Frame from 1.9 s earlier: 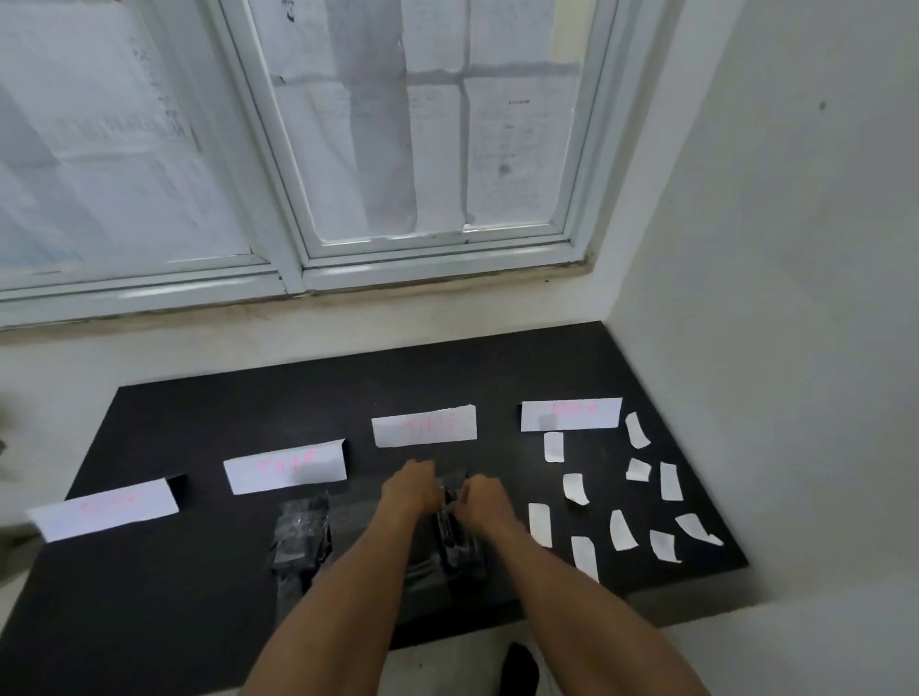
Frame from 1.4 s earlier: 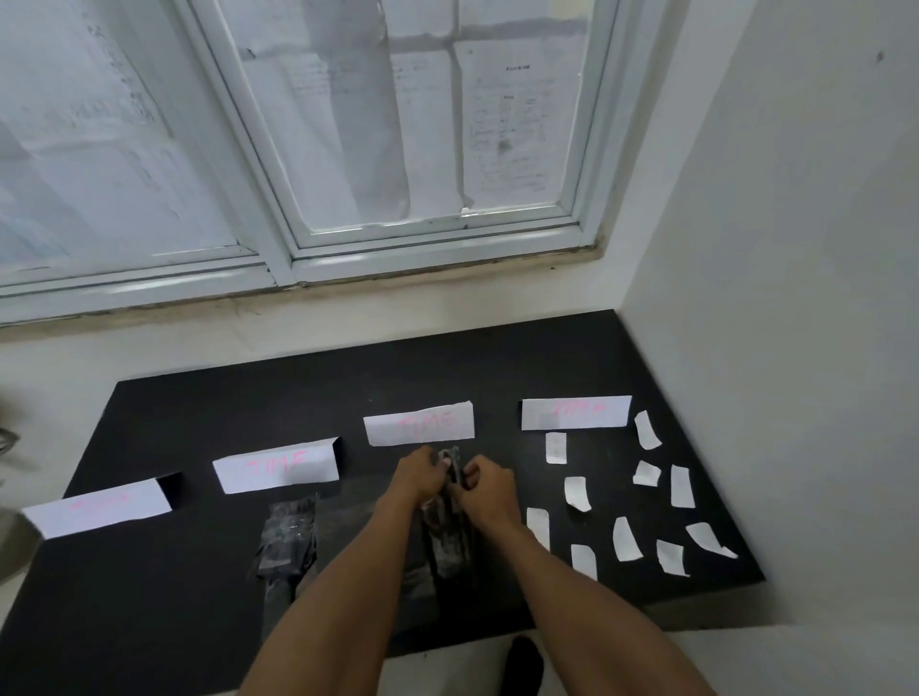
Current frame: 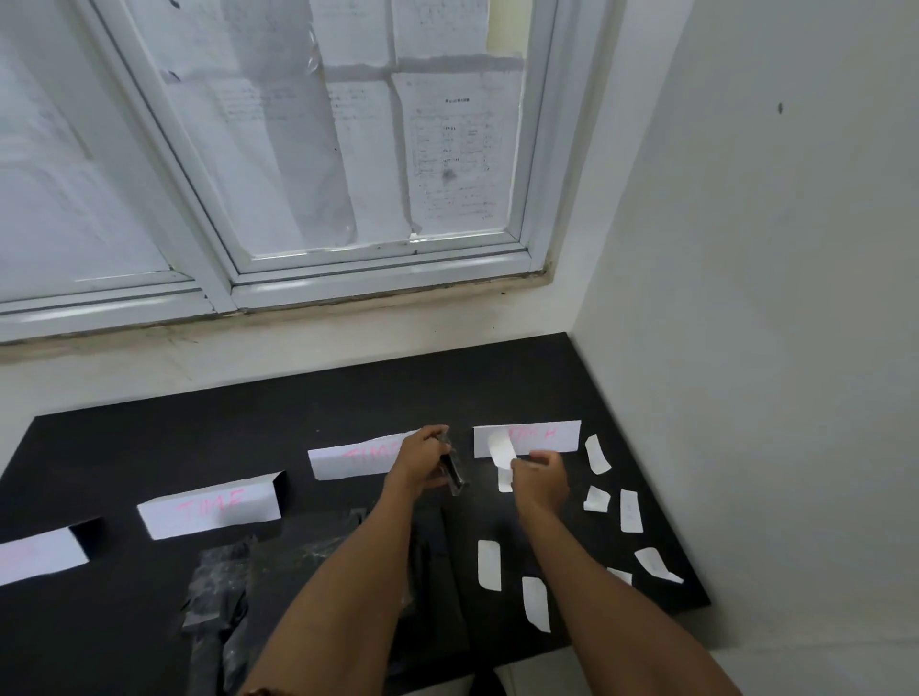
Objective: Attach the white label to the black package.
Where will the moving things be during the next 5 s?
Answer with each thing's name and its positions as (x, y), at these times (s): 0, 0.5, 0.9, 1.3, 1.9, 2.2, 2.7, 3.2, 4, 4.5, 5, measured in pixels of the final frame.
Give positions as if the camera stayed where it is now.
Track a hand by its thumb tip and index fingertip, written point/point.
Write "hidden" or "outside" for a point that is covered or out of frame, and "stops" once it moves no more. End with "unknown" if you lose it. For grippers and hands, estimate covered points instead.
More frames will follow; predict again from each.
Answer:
small narrow black package: (451, 468) (368, 441) (241, 450) (157, 461) (120, 461) (122, 461) (107, 471) (108, 466) (118, 478) (115, 528) (90, 663)
white label: (501, 449) (371, 423) (233, 440) (158, 457) (127, 450) (108, 453) (101, 465) (102, 464) (112, 474) (111, 528) (89, 654)
left hand: (444, 451)/(451, 430) (338, 451)/(350, 423) (194, 456)/(209, 436) (97, 478)/(113, 458) (43, 476)/(81, 455) (40, 485)/(64, 462) (26, 500)/(13, 459) (11, 518)/(28, 490) (14, 527)/(45, 490) (25, 560)/(61, 539) (25, 661)/(42, 615)
right hand: (516, 465)/(529, 453) (366, 436)/(390, 421) (219, 464)/(243, 439) (128, 485)/(158, 454) (81, 482)/(113, 441) (77, 491)/(72, 451) (86, 494)/(52, 464) (94, 486)/(76, 462) (90, 513)/(82, 481) (62, 569)/(83, 550) outside/(64, 695)

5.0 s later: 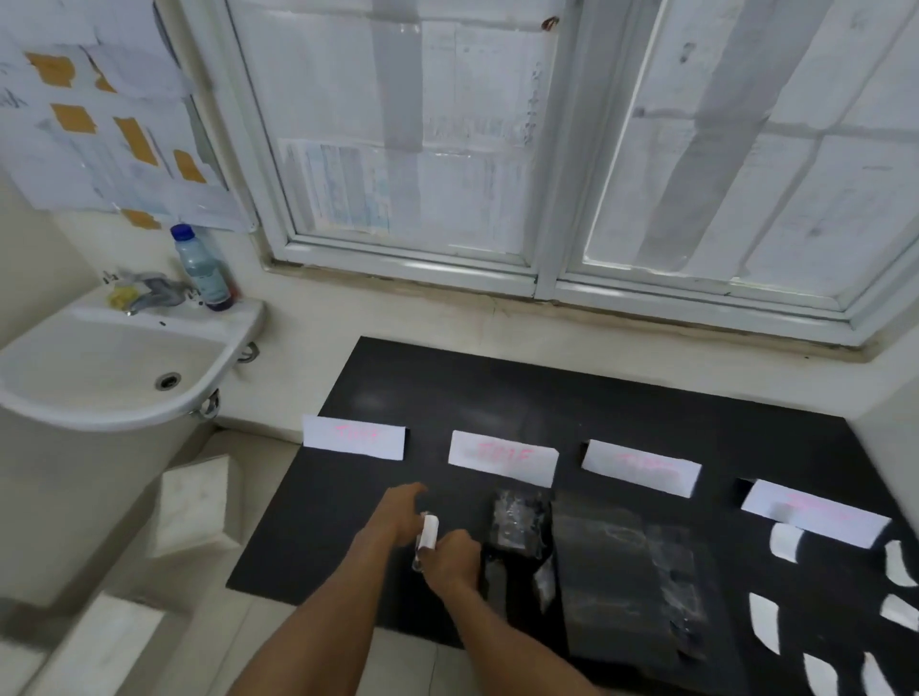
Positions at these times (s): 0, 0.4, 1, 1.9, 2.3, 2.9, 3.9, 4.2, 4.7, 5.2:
large flat black package: (607, 581) (607, 581) (605, 581) (669, 487) (750, 468) (754, 439) (723, 337) (711, 326) (658, 325) (631, 336)
white label: (764, 621) (764, 621) (764, 621) (764, 621) (764, 621) (772, 622) (742, 337) (721, 310) (667, 307) (636, 316)
left hand: (422, 516)/(424, 487) (398, 528)/(411, 514) (583, 535)/(556, 523) (666, 452)/(650, 444) (750, 461)/(742, 440) (747, 429)/(741, 409) (701, 315)/(698, 314) (703, 296)/(673, 295) (660, 328)/(617, 281) (622, 345)/(622, 283)
right hand: (418, 550)/(431, 555) (434, 566)/(431, 568) (687, 567)/(678, 561) (754, 500)/(741, 521) (826, 498)/(808, 490) (793, 614)/(796, 620) (773, 320)/(768, 325) (751, 292)/(747, 291) (690, 270)/(749, 261) (665, 276)/(734, 264)

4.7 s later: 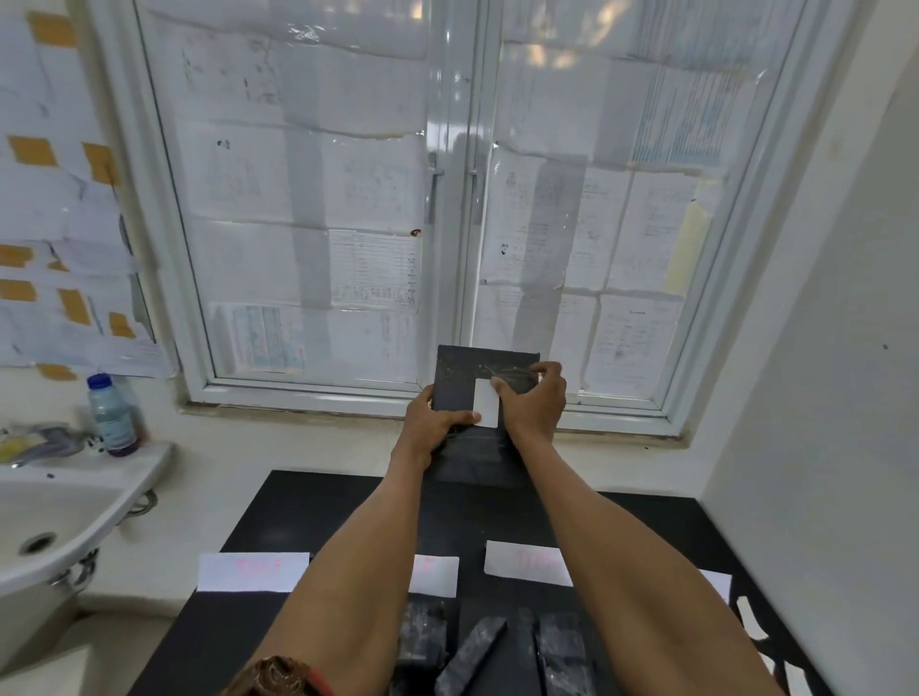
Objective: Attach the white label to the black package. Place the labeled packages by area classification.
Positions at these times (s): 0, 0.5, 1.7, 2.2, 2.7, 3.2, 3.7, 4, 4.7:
large flat black package: (482, 415) (469, 424) (414, 440) (318, 589) (231, 691) (236, 691) (236, 666) stops
boxy black plastic-wrapped package: (422, 636) (422, 636) (422, 636) (422, 636) (422, 636) (422, 636) (416, 629) (415, 627) (578, 548)
white label: (485, 402) (470, 410) (412, 428) (318, 570) (234, 668) (240, 676) (243, 656) stops
left hand: (482, 416)/(456, 389) (462, 432)/(459, 389) (388, 448)/(390, 404) (282, 580)/(299, 541) (221, 650)/(223, 623) (258, 625)/(255, 606) (401, 617)/(404, 624) (399, 616)/(396, 622) (567, 548)/(565, 523)
right hand: (495, 377)/(530, 369) (483, 382)/(525, 371) (435, 435)/(445, 403) (343, 598)/(348, 588) (247, 686)/(261, 670) (289, 633)/(286, 619) (411, 618)/(439, 605) (418, 607)/(432, 598) (598, 548)/(601, 542)

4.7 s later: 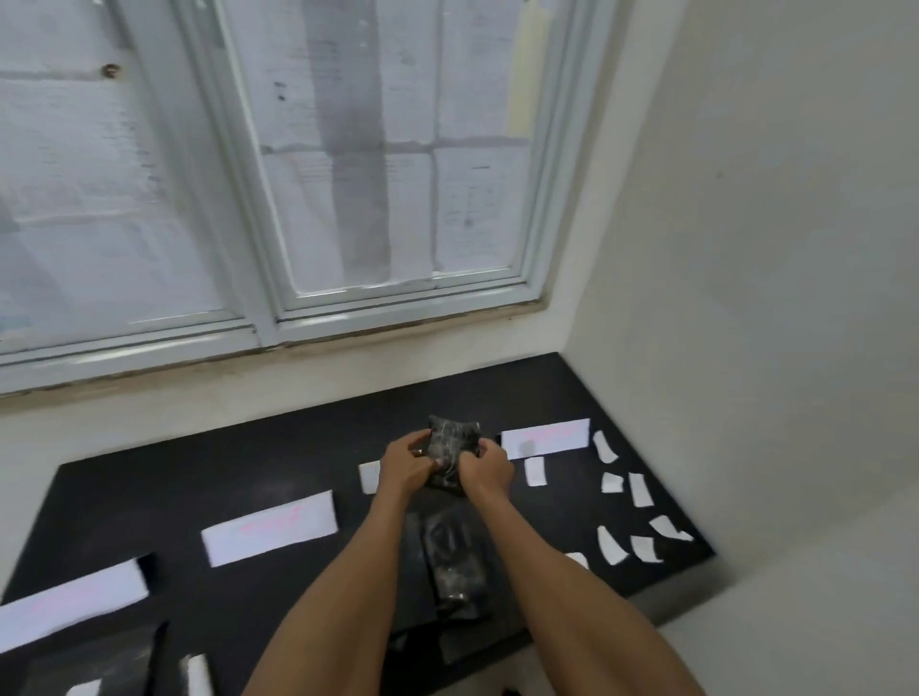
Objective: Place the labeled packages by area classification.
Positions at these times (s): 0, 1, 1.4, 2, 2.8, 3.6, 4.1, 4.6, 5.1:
boxy black plastic-wrapped package: (451, 453) (516, 414) (504, 403) (469, 383) (325, 432) (174, 500) (151, 572) outside outside
white label: (536, 471) (539, 468) (541, 417) (468, 380) (315, 443) (151, 511) (129, 579) outside outside
left hand: (435, 467)/(432, 437) (516, 418)/(504, 395) (504, 410)/(492, 388) (461, 406)/(452, 373) (297, 490)/(284, 426) (110, 493)/(124, 534) (73, 648)/(99, 586) outside (70, 665)/(70, 635)
right hand: (467, 458)/(470, 447) (548, 458)/(547, 458) (557, 412)/(552, 412) (483, 376)/(494, 344) (296, 444)/(338, 401) (153, 552)/(142, 482) (147, 614)/(151, 524) outside/(109, 658) (118, 662)/(135, 624)

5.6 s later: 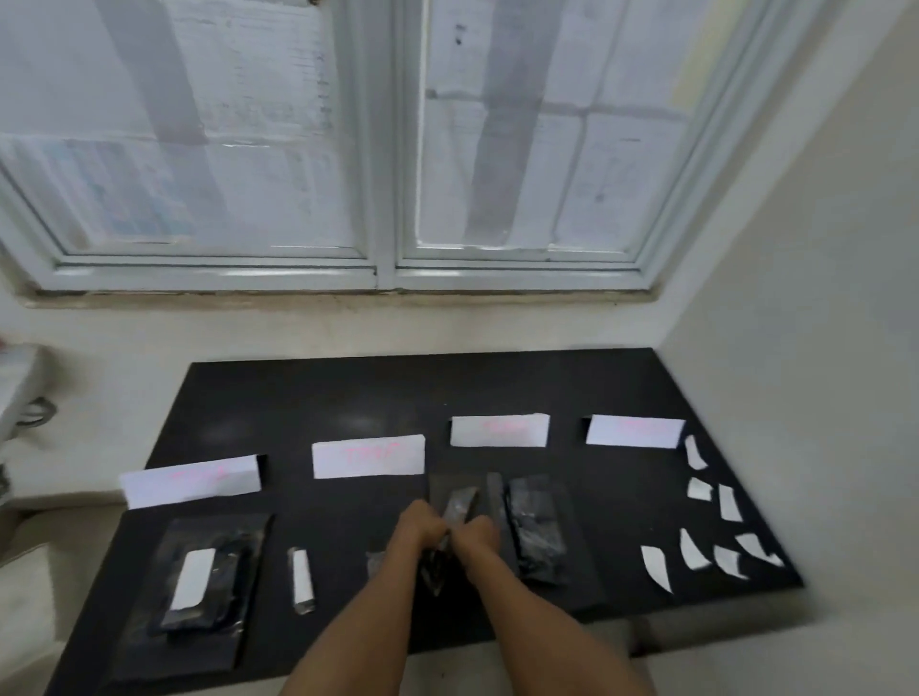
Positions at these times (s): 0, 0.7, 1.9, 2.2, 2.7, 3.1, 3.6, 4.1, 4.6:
long slim black package: (448, 534) (562, 481) (653, 467) (632, 419) (608, 410) (605, 408) (606, 405) (599, 398) (577, 395)
white label: (694, 550) (694, 550) (680, 453) (645, 413) (617, 411) (612, 410) (607, 402) (600, 393) (582, 398)
left hand: (439, 534)/(440, 543) (562, 500)/(561, 482) (666, 483)/(668, 467) (639, 443)/(642, 418) (618, 428)/(618, 411) (605, 420)/(612, 408) (603, 408)/(609, 406) (598, 379)/(594, 396) (582, 398)/(584, 401)
right hand: (449, 518)/(462, 536) (592, 494)/(582, 486) (696, 463)/(710, 460) (664, 430)/(679, 425) (638, 430)/(654, 421) (635, 429)/(654, 418) (628, 422)/(654, 408) (624, 414)/(619, 405) (595, 418)/(604, 390)

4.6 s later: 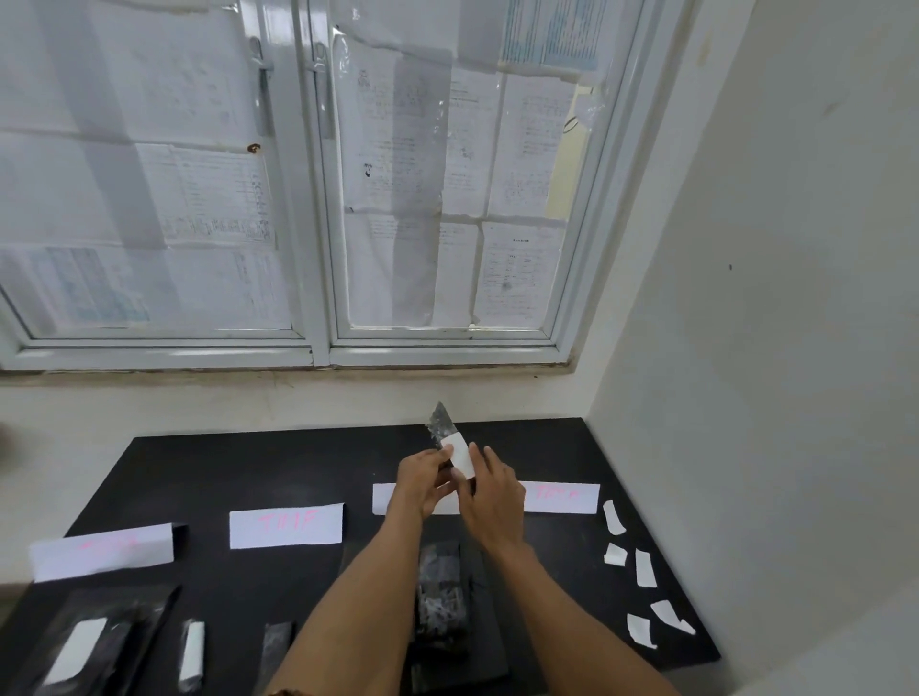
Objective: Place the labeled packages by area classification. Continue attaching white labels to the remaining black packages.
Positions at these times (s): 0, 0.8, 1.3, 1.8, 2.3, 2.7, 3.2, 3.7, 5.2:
small narrow black package: (191, 656) (191, 656) (191, 656) (191, 656) (184, 649) (174, 656) (221, 657) (236, 658) (236, 658)
long slim black package: (454, 451) (398, 456) (189, 576) (70, 662) (63, 653) (59, 658) (66, 661) (66, 661) hidden
small flat narrow black packet: (274, 653) (274, 653) (274, 653) (274, 653) (274, 653) (274, 653) (248, 683) (269, 622) (521, 521)
white label: (458, 453) (401, 461) (183, 568) (62, 657) (64, 641) (64, 628) (68, 653) (68, 653) hidden
white label: (563, 632) (563, 632) (563, 632) (563, 632) (563, 632) (563, 632) (563, 632) (563, 632) (552, 523)
left hand: (452, 452)/(457, 456) (390, 441)/(391, 456) (175, 572)/(173, 568) (31, 689)/(50, 652) (38, 659)/(50, 634) (91, 638)/(91, 615) (203, 603)/(215, 576) (263, 588)/(263, 581) (526, 505)/(528, 516)
right hand: (457, 468)/(474, 445) (408, 473)/(418, 470) (182, 600)/(183, 607) outside/(46, 694) (170, 673)/(167, 645) (211, 654)/(229, 606) (241, 652)/(266, 603) (244, 640)/(278, 578) (559, 514)/(563, 513)

